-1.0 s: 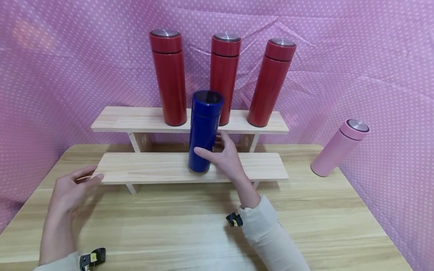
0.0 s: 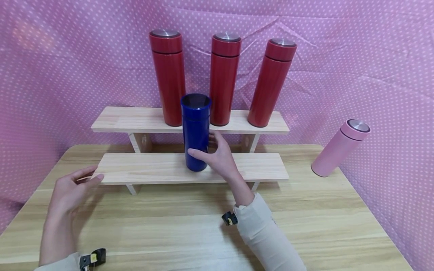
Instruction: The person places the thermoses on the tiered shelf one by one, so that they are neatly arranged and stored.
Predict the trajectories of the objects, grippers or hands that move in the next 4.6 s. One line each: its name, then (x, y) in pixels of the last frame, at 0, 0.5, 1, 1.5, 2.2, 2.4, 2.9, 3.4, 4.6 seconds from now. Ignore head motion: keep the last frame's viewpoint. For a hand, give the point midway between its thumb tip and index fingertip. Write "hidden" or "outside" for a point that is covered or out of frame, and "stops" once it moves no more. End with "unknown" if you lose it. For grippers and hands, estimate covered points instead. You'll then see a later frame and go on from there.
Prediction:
right hand: (194, 139) (195, 140) (198, 141) (207, 139) (236, 137) (244, 137) (252, 135) (262, 136) (289, 137)

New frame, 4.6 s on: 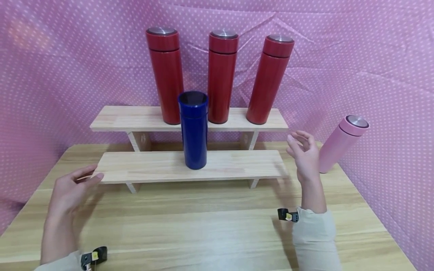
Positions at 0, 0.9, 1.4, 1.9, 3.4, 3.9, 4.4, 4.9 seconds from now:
right hand: (288, 134) (318, 138) (331, 144) (336, 150) (324, 154) (326, 153) stops

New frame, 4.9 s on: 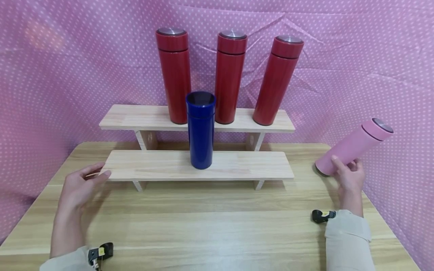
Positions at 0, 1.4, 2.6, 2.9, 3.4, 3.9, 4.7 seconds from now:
pink thermos: (353, 148) (355, 134) (335, 128) (326, 128) (317, 129) (310, 129) (295, 129)
right hand: (335, 154) (333, 143) (314, 138) (306, 138) (299, 139) (294, 139) (281, 140)

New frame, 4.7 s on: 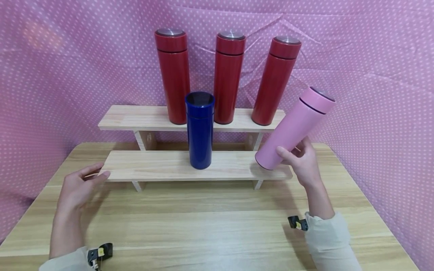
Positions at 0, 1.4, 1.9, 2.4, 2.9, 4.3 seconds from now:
pink thermos: (294, 129) (266, 131) (258, 132) (252, 133) (249, 132) hidden
right hand: (279, 140) (256, 141) (249, 142) (244, 143) (242, 144) unknown

